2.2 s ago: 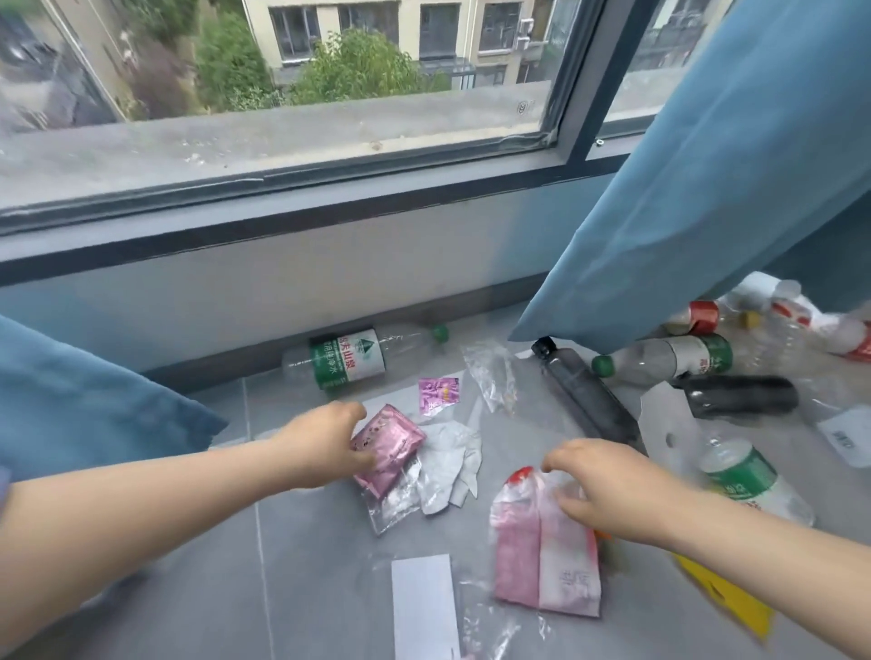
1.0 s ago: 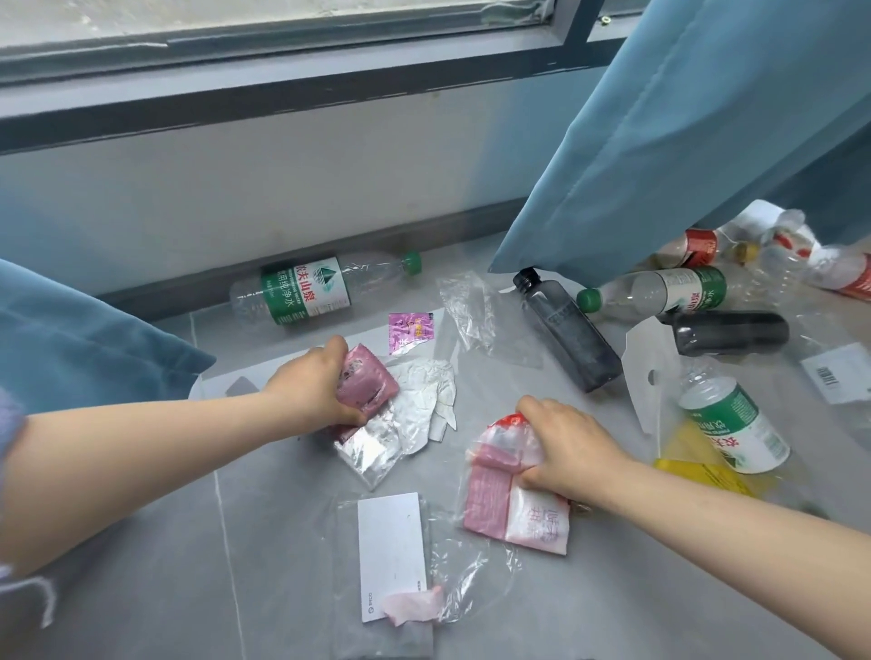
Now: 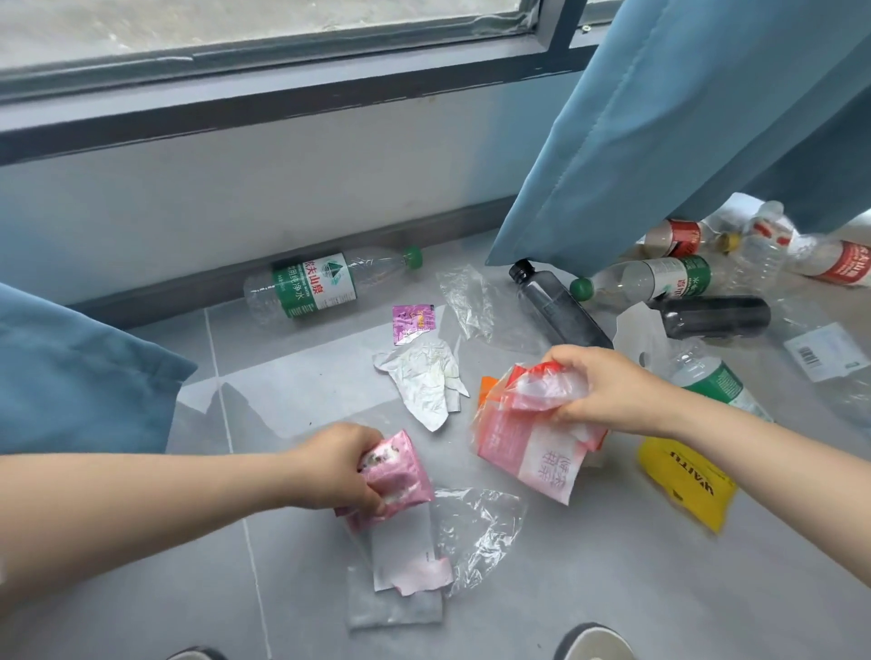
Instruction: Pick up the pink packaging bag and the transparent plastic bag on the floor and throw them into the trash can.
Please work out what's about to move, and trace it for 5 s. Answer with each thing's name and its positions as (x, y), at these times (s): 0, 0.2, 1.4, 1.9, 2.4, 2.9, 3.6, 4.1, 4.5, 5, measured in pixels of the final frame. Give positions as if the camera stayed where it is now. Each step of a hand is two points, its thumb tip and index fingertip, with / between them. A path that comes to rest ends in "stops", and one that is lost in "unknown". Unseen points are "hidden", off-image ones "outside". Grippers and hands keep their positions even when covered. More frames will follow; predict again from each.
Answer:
shiny pink wrapper: (392, 475) (395, 485) (397, 498) (331, 449) (297, 443) (304, 440) (309, 442) (314, 431) (340, 303) hidden
pink and white packaging bag: (533, 433) (501, 427) (500, 429) (457, 411) (416, 388) (416, 387) (413, 391) (406, 376) (491, 297) hidden
transparent plastic bag with white card: (404, 548) (404, 548) (403, 554) (343, 513) (304, 499) (310, 498) (317, 499) (325, 484) (363, 362) hidden
left hand: (380, 513)/(373, 477) (377, 511)/(370, 469) (385, 529)/(374, 482) (326, 505)/(310, 461) (293, 488)/(274, 456) (297, 485)/(280, 455) (305, 488)/(285, 455) (310, 473)/(287, 457) (330, 354)/(313, 340) unknown
right hand: (555, 416)/(543, 388) (518, 405)/(511, 388) (519, 402)/(509, 391) (471, 387)/(466, 371) (433, 379)/(402, 290) (431, 380)/(408, 322) (424, 378)/(418, 346) (428, 355)/(431, 345) (502, 288)/(529, 279) unknown

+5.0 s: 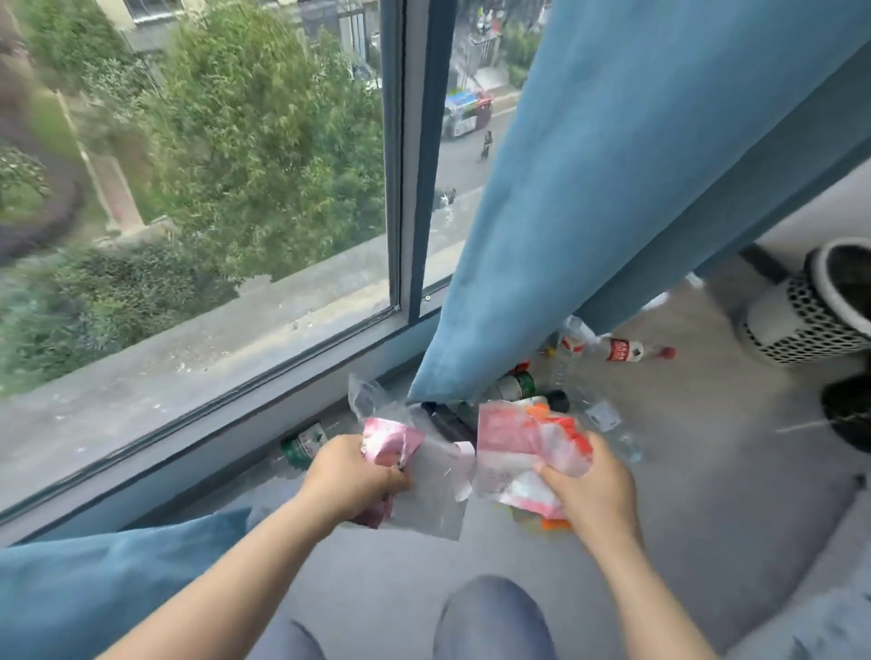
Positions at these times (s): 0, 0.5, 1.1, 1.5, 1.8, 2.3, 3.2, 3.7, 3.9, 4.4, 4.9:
shiny pink wrapper: (388, 446) hidden hidden hidden hidden hidden outside outside outside outside outside
pink and white packaging bag: (527, 455) hidden hidden hidden hidden hidden hidden outside outside outside outside
transparent plastic bag with white card: (429, 486) outside hidden hidden hidden hidden outside outside outside outside outside

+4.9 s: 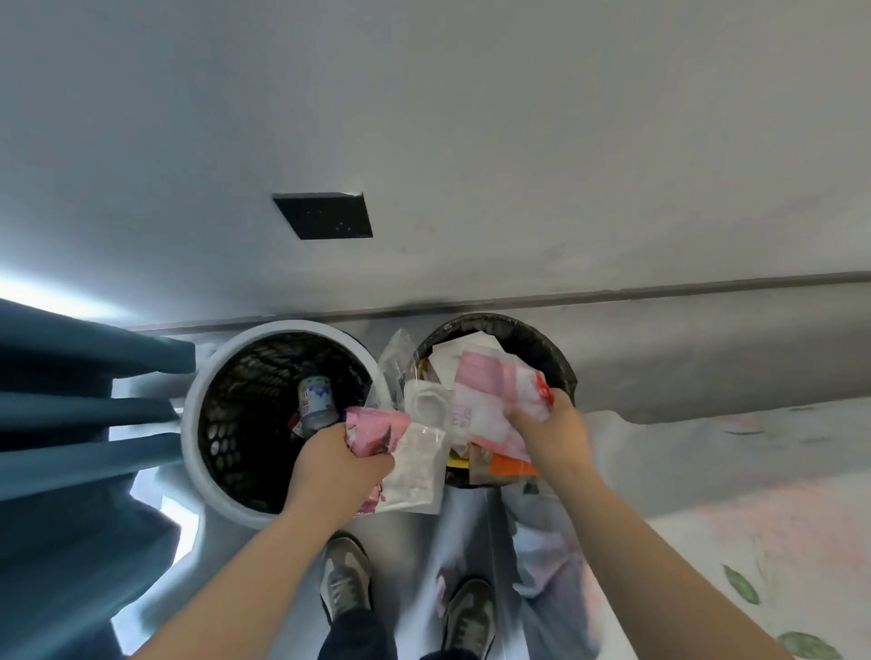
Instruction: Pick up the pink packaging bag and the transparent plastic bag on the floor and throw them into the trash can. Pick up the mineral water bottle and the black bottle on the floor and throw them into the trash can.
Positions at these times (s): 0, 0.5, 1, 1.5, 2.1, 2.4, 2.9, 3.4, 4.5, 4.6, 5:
shiny pink wrapper: (374, 434) (396, 401) (445, 374) (462, 393) (472, 372) (478, 372) (478, 372) (478, 372) hidden hidden hidden
pink and white packaging bag: (497, 404) (476, 387) (512, 353) (512, 353) (512, 353) (512, 353) hidden hidden hidden hidden hidden
transparent plastic bag with white card: (412, 465) (431, 428) (481, 400) (498, 418) (506, 395) (504, 392) (504, 392) (504, 392) hidden hidden hidden
left hand: (385, 459)/(377, 461) (405, 423)/(401, 424) (465, 393)/(458, 393) (485, 401)/(439, 372) (492, 411)/(490, 381) (491, 417)/(483, 402) (453, 494)/(451, 428) unknown
right hand: (511, 408)/(535, 393) (487, 400)/(516, 395) (537, 386)/(560, 375) (556, 405)/(575, 384) (546, 401)/(559, 381) (550, 413)/(559, 384) (630, 502)/(596, 436) unknown

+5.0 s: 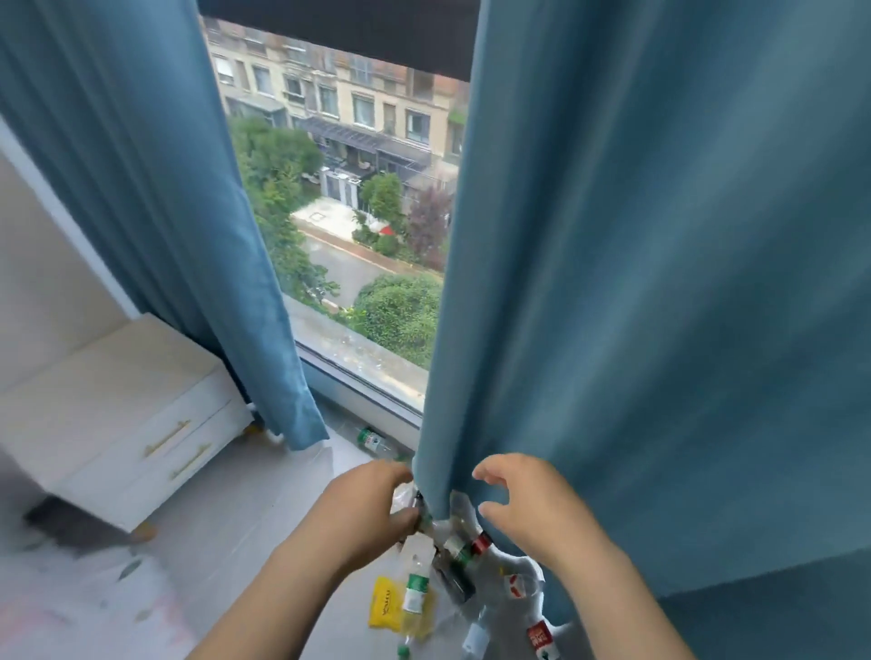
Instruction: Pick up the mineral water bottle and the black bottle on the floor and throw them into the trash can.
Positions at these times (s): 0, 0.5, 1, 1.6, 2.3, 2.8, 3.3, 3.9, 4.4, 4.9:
left hand: (421, 494)/(422, 462) (292, 479)/(292, 446) (200, 386)/(217, 368) (254, 318)/(268, 314) (327, 337)/(339, 335) (355, 413)/(365, 411) (380, 441)/(387, 438) (373, 451)/(381, 443) (375, 454)/(381, 446) (367, 460)/(379, 448)
right hand: (488, 497)/(469, 465) (372, 449)/(350, 426) (276, 387)/(276, 371) (320, 335)/(327, 326) (356, 376)/(365, 371) (372, 463)/(380, 459) (394, 493)/(400, 494) (399, 505)/(413, 501) (399, 503)/(417, 497) (392, 500)/(413, 502)

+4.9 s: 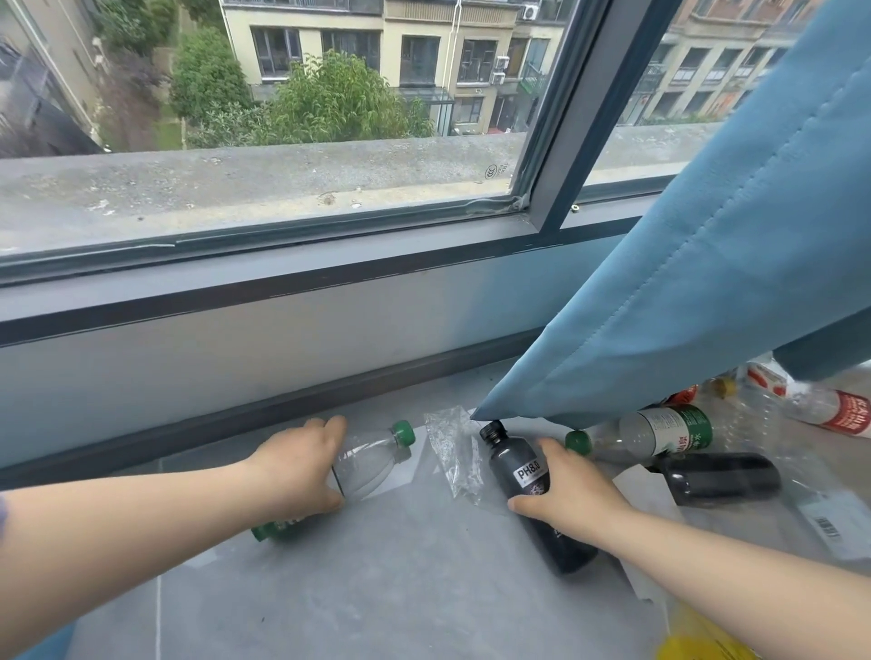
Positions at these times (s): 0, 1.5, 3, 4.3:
black bottle: (538, 495) outside hidden hidden

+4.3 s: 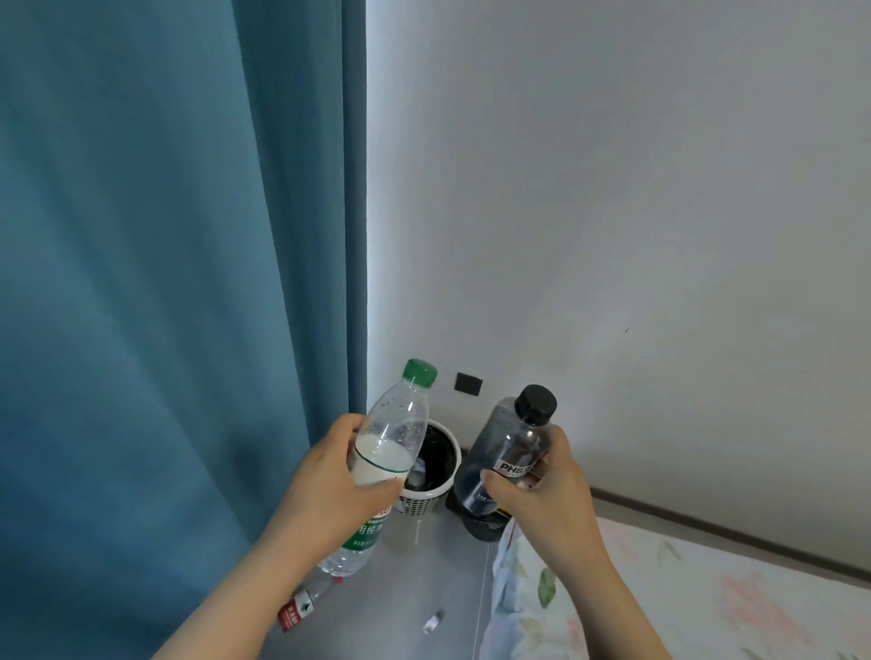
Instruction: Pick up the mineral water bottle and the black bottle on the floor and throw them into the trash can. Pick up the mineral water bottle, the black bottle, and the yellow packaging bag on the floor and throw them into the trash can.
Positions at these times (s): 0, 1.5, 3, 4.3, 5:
clear water bottle with green label: (380, 469) (398, 456) (395, 459) (395, 459) hidden
black bottle: (505, 453) (456, 430) (433, 460) (433, 460) hidden
left hand: (402, 485)/(383, 432) (413, 426)/(398, 426) (403, 444)/(396, 444) (395, 379)/(381, 378) (353, 455)/(333, 463)
right hand: (483, 476)/(514, 428) (444, 420)/(453, 407) (428, 440)/(439, 431) (439, 368)/(434, 362) (382, 416)/(359, 411)

